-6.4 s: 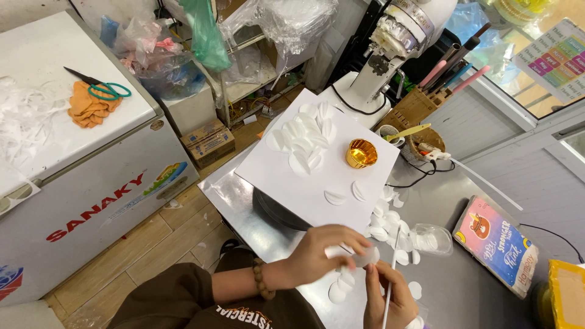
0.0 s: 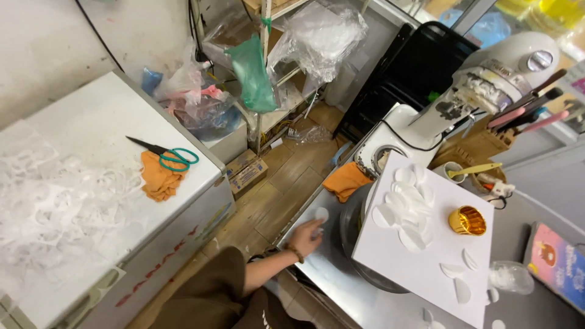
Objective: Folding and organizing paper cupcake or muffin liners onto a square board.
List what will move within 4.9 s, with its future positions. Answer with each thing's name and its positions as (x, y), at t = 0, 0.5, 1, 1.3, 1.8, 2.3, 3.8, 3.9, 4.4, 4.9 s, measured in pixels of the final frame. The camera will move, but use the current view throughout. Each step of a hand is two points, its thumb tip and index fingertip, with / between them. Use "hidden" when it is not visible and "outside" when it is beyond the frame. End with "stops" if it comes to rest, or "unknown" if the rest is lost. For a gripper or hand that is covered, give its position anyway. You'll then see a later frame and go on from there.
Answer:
thin white stick: hidden hidden (464, 306) outside outside hidden hidden hidden hidden hidden
white paper circle: (321, 215) (346, 290) (401, 292) outside outside outside outside outside outside outside
white paper circle: hidden hidden (407, 324) outside outside hidden hidden hidden hidden outside
left hand: (318, 234)/(323, 219) (330, 309)/(344, 300) (401, 300)/(390, 298) outside/(453, 324) outside/(452, 319) outside/(455, 328) outside outside/(515, 326) outside/(505, 323) (492, 316)/(488, 306)

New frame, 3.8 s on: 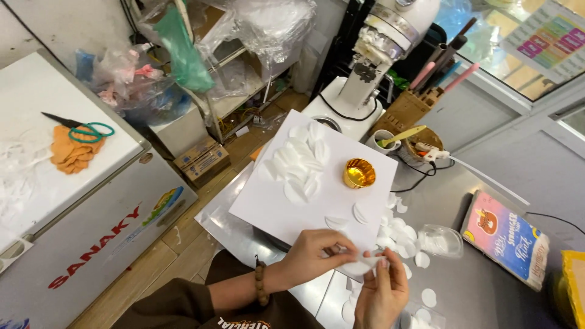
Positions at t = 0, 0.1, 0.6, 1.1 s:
white paper circle: (356, 266) (353, 259) (343, 263) (331, 247)
left hand: (352, 260)/(352, 250) (347, 252)/(347, 242) (341, 253)/(341, 240) (328, 234)/(329, 227)
right hand: (384, 264)/(386, 254) (373, 264)/(375, 254) (358, 270)/(359, 263) (368, 270)/(370, 261)

